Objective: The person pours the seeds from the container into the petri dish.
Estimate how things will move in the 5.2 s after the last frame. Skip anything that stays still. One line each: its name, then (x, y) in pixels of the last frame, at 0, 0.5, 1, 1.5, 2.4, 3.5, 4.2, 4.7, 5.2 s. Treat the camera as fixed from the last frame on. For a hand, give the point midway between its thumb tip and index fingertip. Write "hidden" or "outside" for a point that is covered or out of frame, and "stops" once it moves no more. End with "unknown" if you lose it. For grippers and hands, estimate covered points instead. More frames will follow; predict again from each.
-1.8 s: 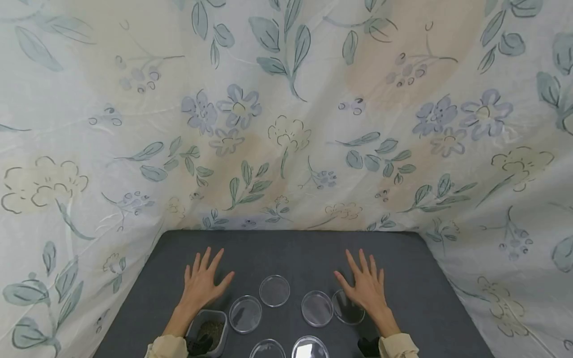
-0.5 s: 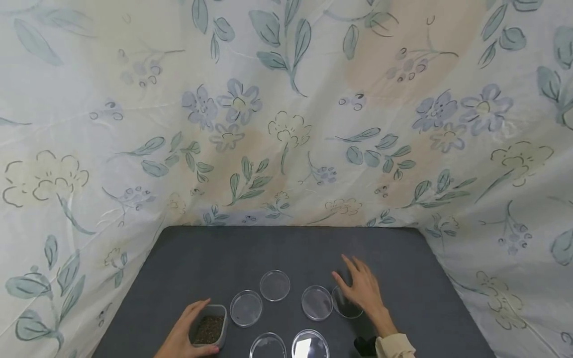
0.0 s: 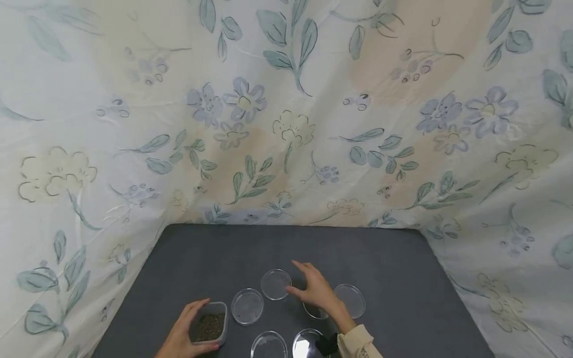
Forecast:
square plastic seed container: (209, 324) (208, 323) (209, 318) (212, 300) (234, 285) (237, 283) stops
left hand: (216, 323) (214, 323) (214, 318) (212, 300) (231, 284) (237, 282) (239, 282) stops
right hand: (290, 276) (251, 302) (248, 307) (255, 303) stops

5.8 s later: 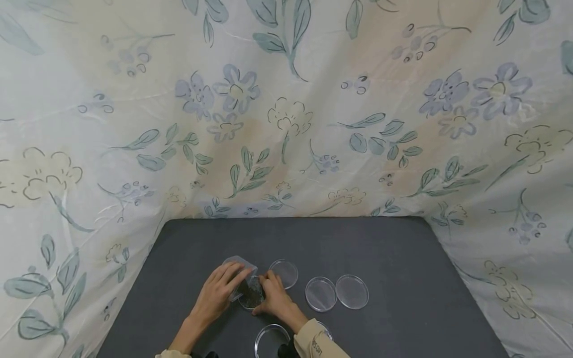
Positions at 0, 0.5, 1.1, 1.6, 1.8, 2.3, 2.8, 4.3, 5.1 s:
square plastic seed container: (240, 277) (241, 276) (241, 276) (241, 277) (241, 277) (241, 277) (242, 277) (241, 277) (210, 291)
left hand: (242, 279) (243, 278) (243, 278) (243, 279) (243, 279) (244, 278) (243, 278) (240, 278) (211, 292)

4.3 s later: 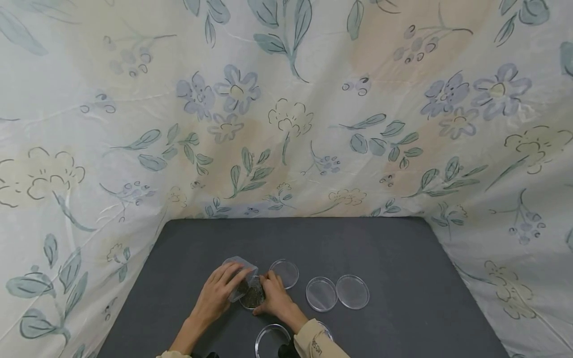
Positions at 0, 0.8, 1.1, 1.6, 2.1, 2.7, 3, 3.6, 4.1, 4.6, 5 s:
square plastic seed container: (240, 277) (209, 291) stops
clear petri dish lid: (284, 274) (284, 274) (284, 274) (284, 274) (283, 274) (268, 259) (254, 273) (253, 289) (256, 294) stops
left hand: (239, 279) (210, 292) stops
right hand: (258, 297) (258, 297) (257, 297) (274, 276) (276, 278) (260, 262) (253, 278) (256, 303) stops

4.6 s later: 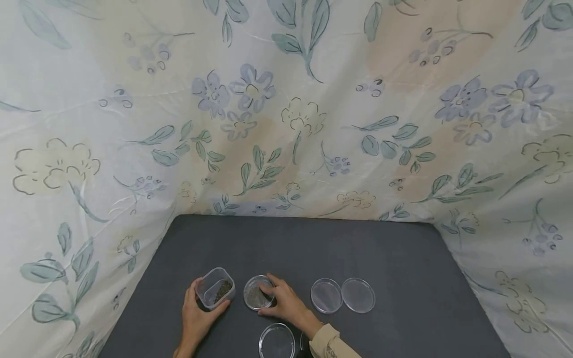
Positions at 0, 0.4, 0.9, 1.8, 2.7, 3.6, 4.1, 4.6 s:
square plastic seed container: (215, 288) (215, 288) (215, 286) (215, 287) (215, 287) (278, 265) (298, 277) (300, 275)
clear petri dish base: (326, 295) (326, 295) (326, 295) (327, 295) (316, 291) (310, 288) stops
left hand: (215, 291) (215, 291) (215, 290) (214, 291) (214, 291) (276, 266) (296, 271) (303, 273)
right hand: (260, 301) (259, 301) (263, 296) (328, 293) (318, 293) (312, 292) stops

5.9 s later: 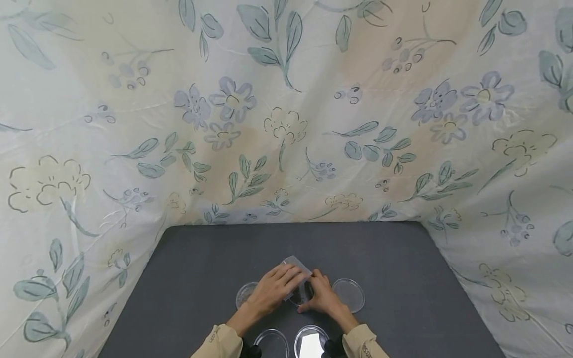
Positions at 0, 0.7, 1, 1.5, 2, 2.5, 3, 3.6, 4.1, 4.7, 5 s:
square plastic seed container: (294, 274) (295, 273) (295, 273) (295, 273) (293, 275) (285, 275) (254, 276) (204, 293) (203, 305) stops
left hand: (299, 282) (300, 281) (299, 280) (299, 280) (294, 276) (284, 275) (253, 277) (204, 297) (202, 308) stops
right hand: (302, 297) (301, 296) (301, 296) (301, 295) (302, 295) (303, 295) (303, 294) (303, 293) (303, 292) (337, 296) (338, 295)

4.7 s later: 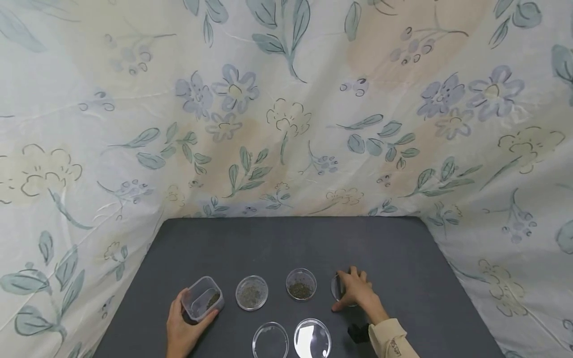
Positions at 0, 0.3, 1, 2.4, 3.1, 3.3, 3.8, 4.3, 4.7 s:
clear petri dish lid: (347, 288) (346, 287) (309, 270) (300, 284) stops
right hand: (337, 291) (338, 289) (311, 275) (300, 293) (282, 312) (270, 334) (265, 344) stops

